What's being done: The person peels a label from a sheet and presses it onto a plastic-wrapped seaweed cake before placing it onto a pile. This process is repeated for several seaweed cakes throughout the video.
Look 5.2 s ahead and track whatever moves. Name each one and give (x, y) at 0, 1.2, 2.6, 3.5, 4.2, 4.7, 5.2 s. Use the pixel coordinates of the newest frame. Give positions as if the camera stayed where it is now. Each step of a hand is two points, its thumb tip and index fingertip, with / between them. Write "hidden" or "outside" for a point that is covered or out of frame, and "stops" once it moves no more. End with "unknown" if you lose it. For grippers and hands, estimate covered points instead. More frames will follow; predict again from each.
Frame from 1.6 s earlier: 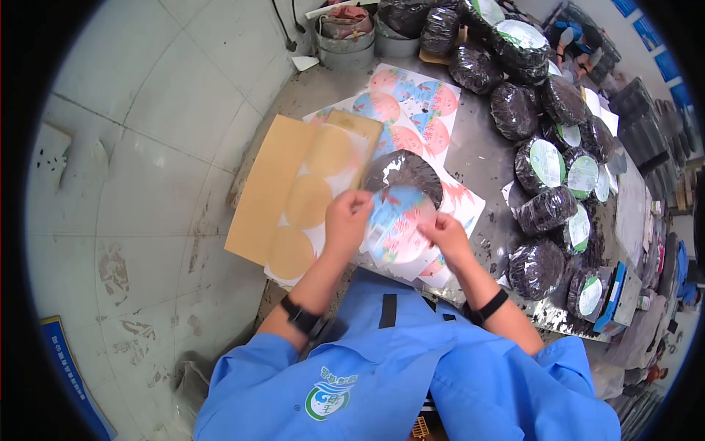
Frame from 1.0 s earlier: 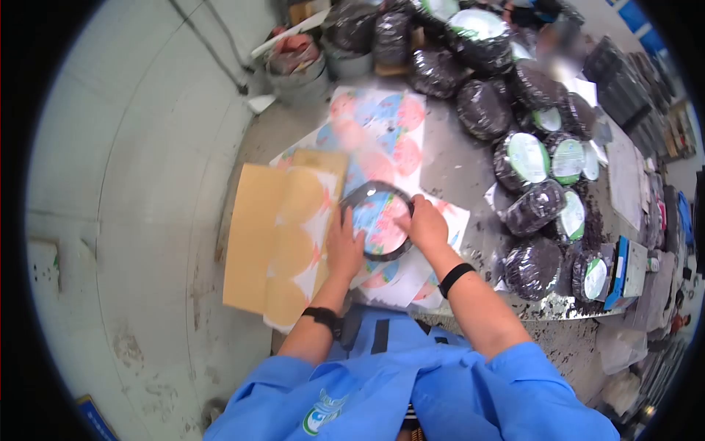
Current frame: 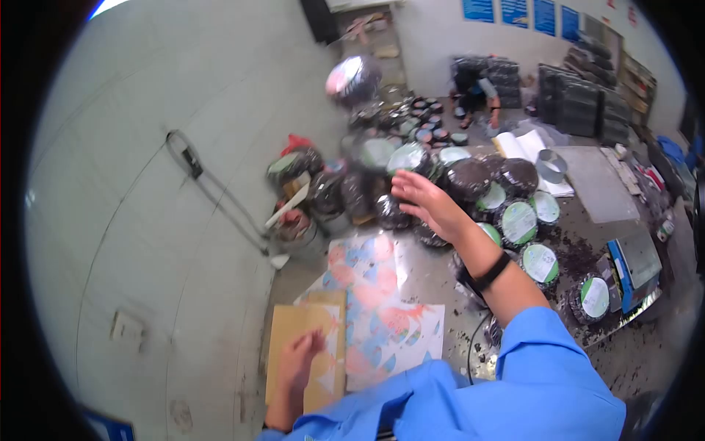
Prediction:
plastic-wrapped seaweed cake: (517, 323) (517, 323) (467, 359) (381, 337) (366, 333) stops
plastic-wrapped seaweed cake: (495, 276) (495, 276) (495, 276) (495, 276) (504, 273) (453, 311) (430, 327)
plastic-wrapped seaweed cake: (590, 298) (590, 298) (590, 298) (593, 297) (589, 293) (560, 307) (603, 297)
left hand: (310, 338)/(319, 331) (426, 365)/(435, 336) (451, 350)/(458, 350) (424, 311)/(415, 290) (509, 273)/(501, 244) (455, 304)/(439, 302) (418, 326)/(417, 327)
right hand: (407, 194)/(400, 182) (475, 336)/(477, 328) (505, 402)/(512, 390) (596, 310)/(590, 319) (597, 307)/(593, 309) (573, 312)/(571, 305) (601, 311)/(619, 293)

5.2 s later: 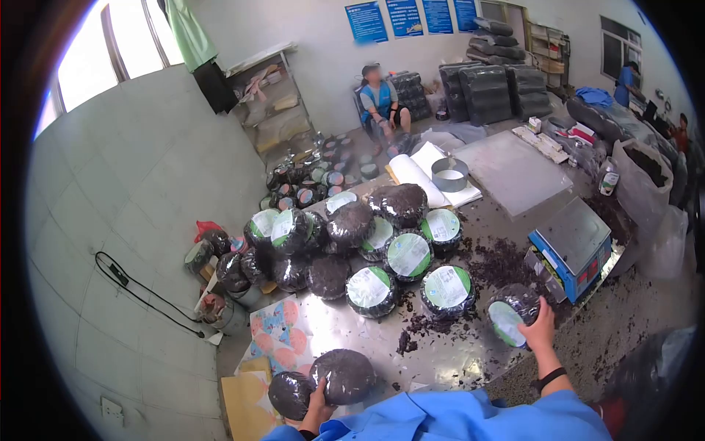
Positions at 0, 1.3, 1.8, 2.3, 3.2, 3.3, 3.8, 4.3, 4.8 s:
plastic-wrapped seaweed cake: (291, 394) (293, 392) (293, 393) (293, 393) (293, 393) (293, 393) (293, 393) (291, 395) (273, 406)
plastic-wrapped seaweed cake: (343, 376) (340, 349) stops
plastic-wrapped seaweed cake: (514, 314) (394, 376) (375, 394) (348, 400) stops
round pink and blue label: hidden hidden hidden (262, 417) (262, 416) (256, 414) (284, 396) (293, 395) (276, 406)
yellow label backing sheet: (251, 408) (251, 408) (256, 417) (237, 418) stops
left hand: (323, 380)/(328, 379) (275, 404)/(277, 401) outside (229, 431)/(226, 431) (247, 417)/(247, 418) (245, 415)/(246, 416) (262, 391)/(259, 392) (270, 393)/(267, 386) (253, 424)/(253, 420)
right hand: (521, 326)/(542, 299) (424, 404)/(405, 392) (403, 386)/(416, 371) (393, 395)/(408, 383) (325, 419)/(324, 409) (315, 414)/(311, 404) (286, 390)/(291, 385) (290, 393)/(304, 375) (266, 390)/(276, 370)

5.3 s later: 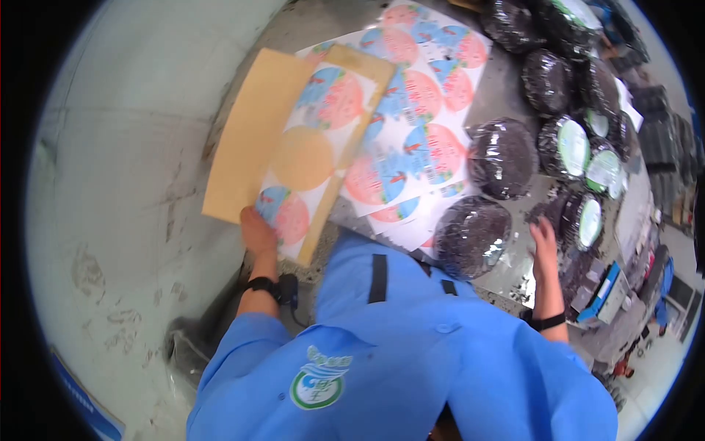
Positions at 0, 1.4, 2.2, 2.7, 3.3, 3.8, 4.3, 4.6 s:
plastic-wrapped seaweed cake: (502, 158) (502, 158) (502, 158) (502, 158) (502, 158) (502, 158) (490, 151) (552, 81)
round pink and blue label: (282, 214) (480, 275) (471, 250) hidden hidden hidden hidden hidden
round pink and blue label: (331, 97) (331, 97) (331, 97) (328, 102) (346, 96) (517, 160) (495, 153) (551, 83)
left hand: (255, 209)/(255, 210) (489, 261)/(481, 260) (463, 245)/(454, 201) (301, 96)/(295, 95) (335, 86)/(331, 87) (514, 127)/(510, 123) (479, 127)/(461, 113) (367, 82)/(360, 76)
right hand: (533, 225)/(541, 218) (490, 282)/(490, 268) (492, 267)/(495, 251) (667, 86)/(656, 70) (539, 174)/(544, 168) (531, 168)/(528, 163) (518, 161)/(519, 150) (594, 86)/(587, 64)

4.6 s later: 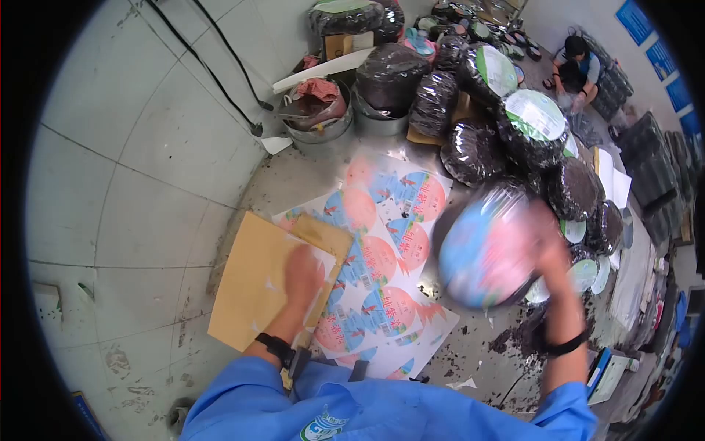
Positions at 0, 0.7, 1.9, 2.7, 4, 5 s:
plastic-wrapped seaweed cake: (391, 77) (379, 84) (402, 340) stops
plastic-wrapped seaweed cake: (347, 19) (347, 19) (348, 12) (378, 225) (375, 256) (375, 256)
plastic-wrapped seaweed cake: (386, 19) (386, 19) (386, 19) (386, 19) (365, 18) hidden
left hand: (321, 265)/(317, 256) (285, 255)/(280, 249) (285, 255)/(281, 249) (285, 255)/(281, 249) (361, 199)/(368, 179) unknown
right hand: (529, 252)/(532, 216) (392, 79)/(353, 68) (370, 9)/(372, 17) (398, 258)/(384, 239) (376, 10)/(399, 9) (430, 155)/(433, 145)

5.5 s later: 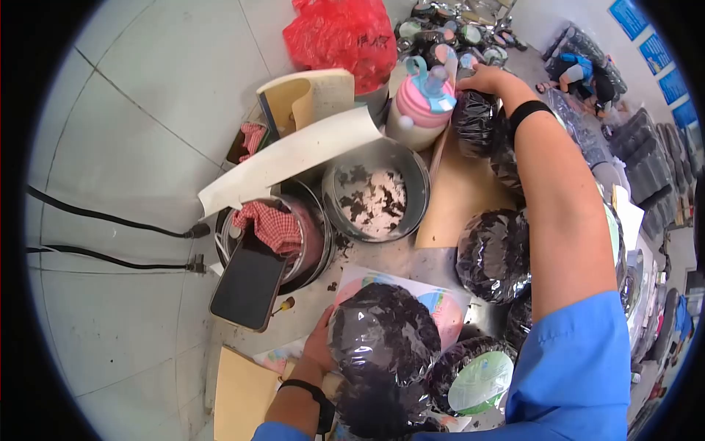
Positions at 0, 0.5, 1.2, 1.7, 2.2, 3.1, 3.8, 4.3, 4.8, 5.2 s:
plastic-wrapped seaweed cake: (414, 438) (414, 438) (414, 438) (414, 438) outside stops
plastic-wrapped seaweed cake: (382, 404) (382, 404) (382, 404) (385, 402) (389, 426) stops
plastic-wrapped seaweed cake: hidden hidden (383, 328) (374, 339) stops
plastic-wrapped seaweed cake: (477, 121) (454, 181) (443, 233) (440, 255) stops
plastic-wrapped seaweed cake: (511, 154) (492, 321) stops
yellow label backing sheet: (290, 424) (290, 424) (290, 424) (290, 424) (286, 432) (241, 403) stops
right hand: (457, 86)/(471, 62) (534, 80)/(530, 70) (481, 239)/(489, 208) outside outside outside outside outside outside outside

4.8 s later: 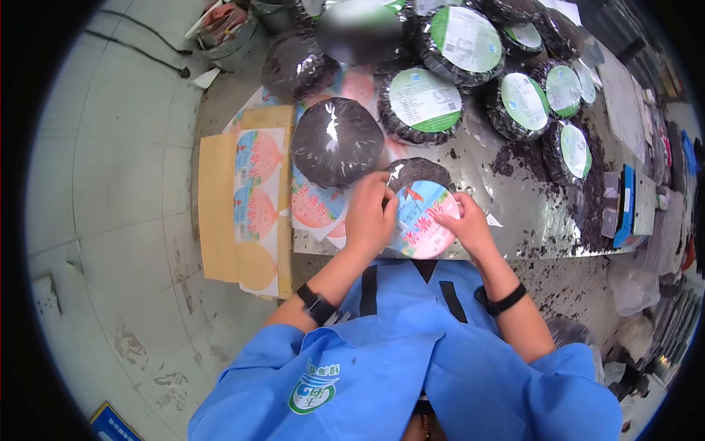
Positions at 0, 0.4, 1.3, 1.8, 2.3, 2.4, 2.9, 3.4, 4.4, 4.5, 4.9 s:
plastic-wrapped seaweed cake: (420, 198) (419, 205) (453, 11) hidden hidden hidden hidden hidden hidden hidden hidden
plastic-wrapped seaweed cake: (337, 142) (337, 142) (337, 142) (337, 142) (337, 142) (337, 142) (337, 142) (340, 172) hidden hidden hidden
round pink and blue label: (424, 219) (420, 206) (444, 3) hidden hidden hidden hidden hidden hidden hidden hidden
round pink and blue label: (254, 214) (254, 214) (254, 212) (263, 212) (272, 213) (322, 229) (336, 133) (346, 174) hidden hidden hidden
left hand: (393, 202)/(389, 202) (393, 201)/(390, 172) (234, 201)/(232, 200) (231, 209)/(229, 210) (242, 212)/(242, 208) (263, 210)/(260, 209) (299, 124)/(291, 126) (310, 164)/(300, 148) (232, 157)/(232, 161) stops
right hand: (433, 215)/(440, 206) (433, 208)/(452, 189) outside (315, 160)/(320, 134) (330, 219)/(329, 171) (334, 219)/(333, 191) (352, 128)/(362, 109) (355, 147)/(361, 118) (315, 54)/(322, 64) (308, 54)/(316, 65) (325, 65)/(333, 68)

